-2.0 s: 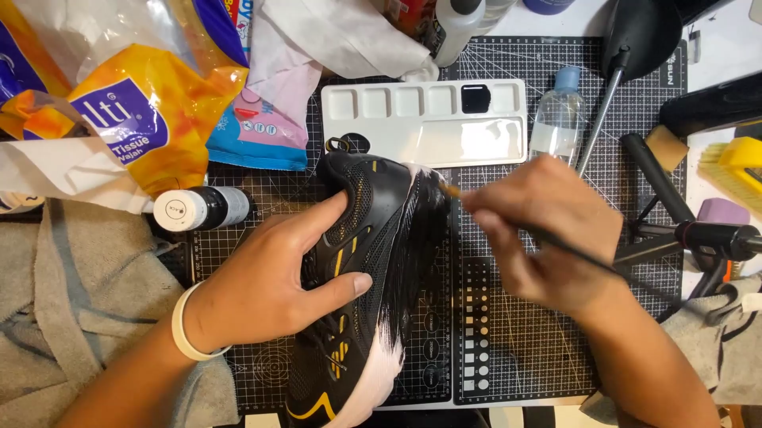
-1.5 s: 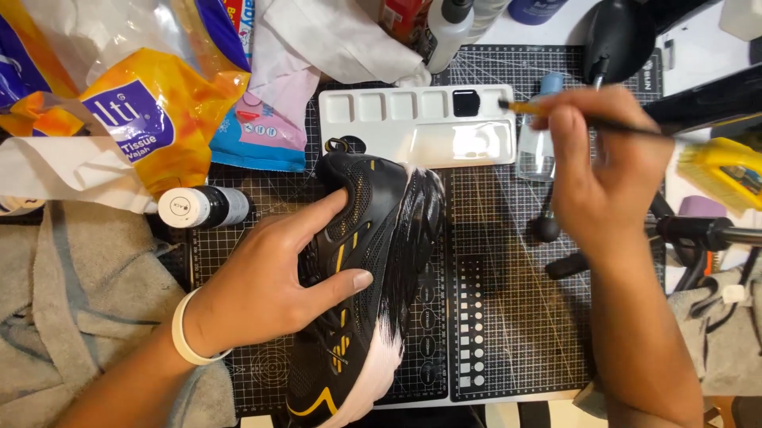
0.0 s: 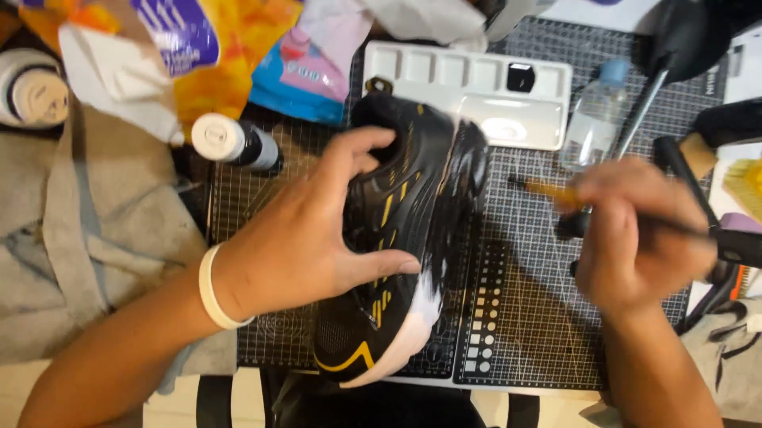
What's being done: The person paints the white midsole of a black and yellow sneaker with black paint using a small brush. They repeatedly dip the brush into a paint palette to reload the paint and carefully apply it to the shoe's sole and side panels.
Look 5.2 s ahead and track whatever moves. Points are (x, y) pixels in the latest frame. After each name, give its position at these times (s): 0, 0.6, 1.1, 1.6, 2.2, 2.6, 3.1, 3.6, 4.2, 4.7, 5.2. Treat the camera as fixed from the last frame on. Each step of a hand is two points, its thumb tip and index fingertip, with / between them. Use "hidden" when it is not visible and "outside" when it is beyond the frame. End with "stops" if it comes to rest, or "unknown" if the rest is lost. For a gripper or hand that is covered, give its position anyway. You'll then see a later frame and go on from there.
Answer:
black and yellow sneaker: (399, 238) (399, 248) (382, 247) (387, 241) (387, 245) (382, 245) (391, 246) (393, 245) (398, 249) (397, 262) (398, 263)
black paintbrush with gold ferrule: (637, 218) (579, 375) (507, 389) (504, 384) (503, 363) (506, 347) (512, 398) (549, 349) (573, 347) (592, 360) (563, 393)
left hand: (412, 277)/(385, 139) (401, 303)/(398, 190) (394, 301)/(390, 194) (397, 300)/(396, 194) (398, 303)/(396, 194) (398, 305)/(394, 197) (399, 303)/(402, 197) (399, 302)/(403, 193) (403, 301)/(406, 188) (398, 315)/(403, 199) (404, 323)/(408, 215)
right hand: (615, 198)/(596, 197) (513, 366)/(486, 345) (471, 381)/(447, 369) (449, 390)/(459, 387) (471, 374)/(472, 377) (482, 358)/(463, 330) (455, 400)/(440, 390) (479, 343)/(468, 350) (497, 311)/(486, 330) (515, 341)/(495, 341) (479, 383)/(450, 370)

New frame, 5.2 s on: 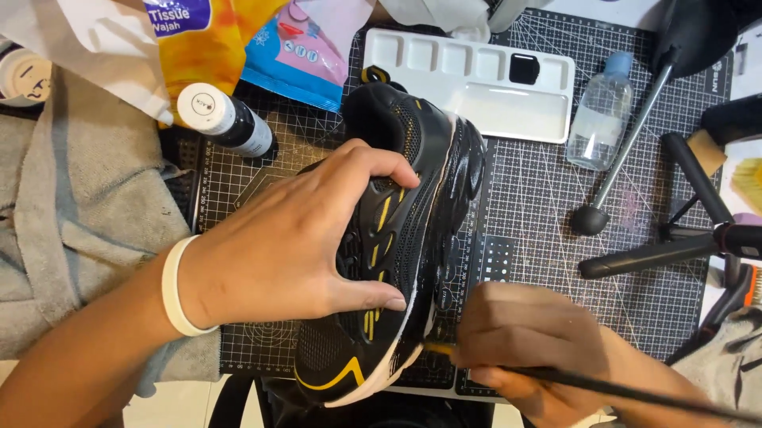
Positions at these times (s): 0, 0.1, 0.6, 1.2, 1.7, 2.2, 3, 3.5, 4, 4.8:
black and yellow sneaker: (393, 243) (391, 243) (385, 256) (364, 253) (360, 261) (333, 270) (335, 267) (328, 255) stops
black paintbrush with gold ferrule: (583, 383) (581, 369) (690, 81) (633, 41) (653, 44) outside outside outside outside (440, 419)
left hand: (399, 311)/(404, 188) (399, 312)/(404, 188) (399, 271)/(402, 191) (384, 268)/(388, 191) (381, 272)/(389, 195) (370, 286)/(360, 219) (376, 282)/(356, 218) (383, 272)/(344, 225) (380, 268)/(345, 225) (384, 272)/(344, 224)
right hand: (485, 372)/(451, 362) (488, 354)/(474, 363) (655, 61)/(635, 73) (582, 35)/(570, 48) (614, 29)/(599, 40) outside outside outside/(429, 426) outside/(429, 421) outside/(435, 411)

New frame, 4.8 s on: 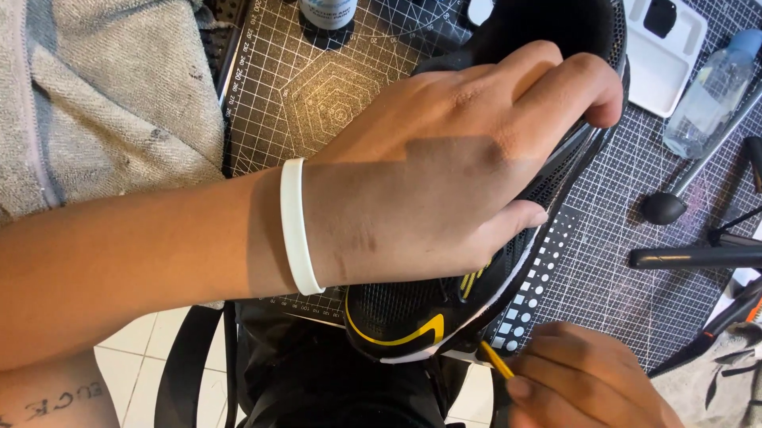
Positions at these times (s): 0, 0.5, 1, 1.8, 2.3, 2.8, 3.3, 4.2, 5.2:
black paintbrush with gold ferrule: (524, 390) (481, 396) (497, 388) (527, 384) (566, 388) (611, 380) (578, 392) (510, 392) (538, 383)
left hand: (536, 217)/(585, 131) (533, 220)/(583, 130) (532, 214)/(581, 128) (527, 220)/(584, 126) (531, 221)/(583, 131) (536, 223)/(584, 128) (540, 225)/(595, 134) (532, 213)/(585, 131) (513, 160)/(581, 135)
right hand: (502, 399)/(518, 381) (485, 419)/(483, 395) (490, 418)/(490, 379) (511, 394)/(515, 365) (529, 384)/(525, 353) (563, 346)/(558, 326) (539, 384)/(536, 351) (491, 417)/(504, 385) (522, 394)/(524, 363)

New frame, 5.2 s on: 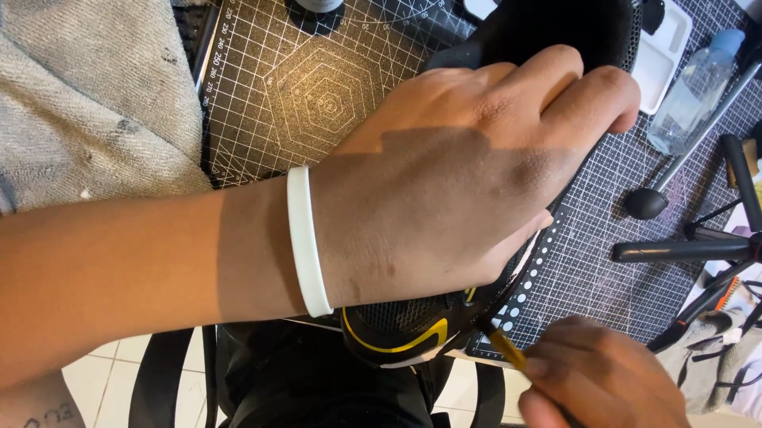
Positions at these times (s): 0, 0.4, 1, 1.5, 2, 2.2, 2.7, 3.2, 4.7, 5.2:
black and yellow sneaker: (491, 184) (494, 176) (604, 218) (602, 200) (600, 197) (601, 195) (601, 189) (599, 190) (601, 186) (605, 186)
black paintbrush with gold ferrule: (542, 383) (578, 386) outside outside outside outside outside outside outside outside
left hand: (524, 157)/(606, 132) (544, 210)/(622, 129) (620, 204)/(687, 91) (625, 190)/(705, 90) (623, 190)/(705, 92) (624, 189)/(702, 93) stops
right hand: (527, 395)/(525, 362) (568, 390)/(559, 368) outside/(707, 203) outside/(718, 197) outside/(702, 205) outside/(696, 217) (754, 265)/(682, 252) (733, 246)/(686, 229) (679, 316)/(658, 311) (685, 300)/(655, 297)

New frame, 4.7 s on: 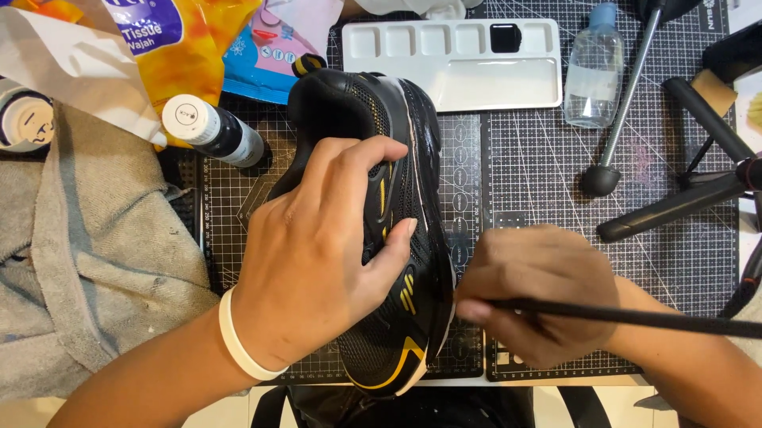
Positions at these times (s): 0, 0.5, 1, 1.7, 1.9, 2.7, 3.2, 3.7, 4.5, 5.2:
black and yellow sneaker: (376, 231) (378, 230) (376, 232) (373, 236) (370, 239) (369, 242) (367, 241) (367, 241) stops
black paintbrush with gold ferrule: (607, 314) (611, 308) (600, 250) (593, 188) (578, 161) (560, 46) (522, 43) (510, 36) (515, 50) (494, 57)
left hand: (402, 222)/(395, 155) (402, 222)/(396, 154) (401, 221)/(396, 157) (402, 224)/(393, 156) (401, 227)/(389, 158) (401, 229)/(388, 159) (400, 227)/(383, 156) (398, 229)/(387, 158) (400, 230)/(382, 158) (396, 231)/(379, 162)
right hand: (459, 306)/(466, 304) (466, 291)/(464, 293) (467, 225)/(457, 211) (451, 193)/(448, 183) (444, 164)/(444, 156) (432, 88)/(433, 97) (422, 97)/(426, 107) (430, 78)/(430, 95) (422, 99)/(426, 107) (403, 116)/(414, 127)

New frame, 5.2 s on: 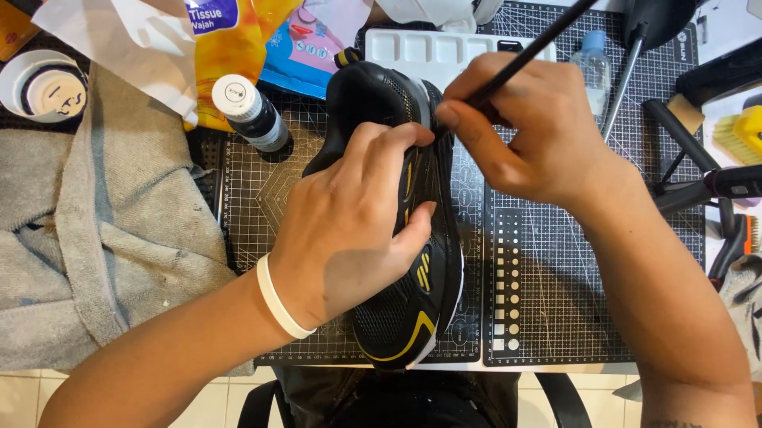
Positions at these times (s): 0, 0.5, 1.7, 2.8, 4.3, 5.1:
black and yellow sneaker: (398, 214) (398, 214) (417, 205) (419, 196) (434, 195) (422, 198)
black paintbrush with gold ferrule: (526, 56) (578, 148) (592, 18) (623, 361) (607, 386) (599, 375)
left hand: (427, 205)/(421, 140) (428, 204)/(421, 140) (446, 258)/(421, 129) (447, 253)/(420, 120) (453, 251)/(429, 119) (446, 250)/(418, 121)
right hand: (444, 101)/(450, 113) (483, 163)/(477, 173) (565, 17)/(556, 32) (547, 331)/(529, 336) (524, 354)/(517, 356) (545, 366)/(525, 351)

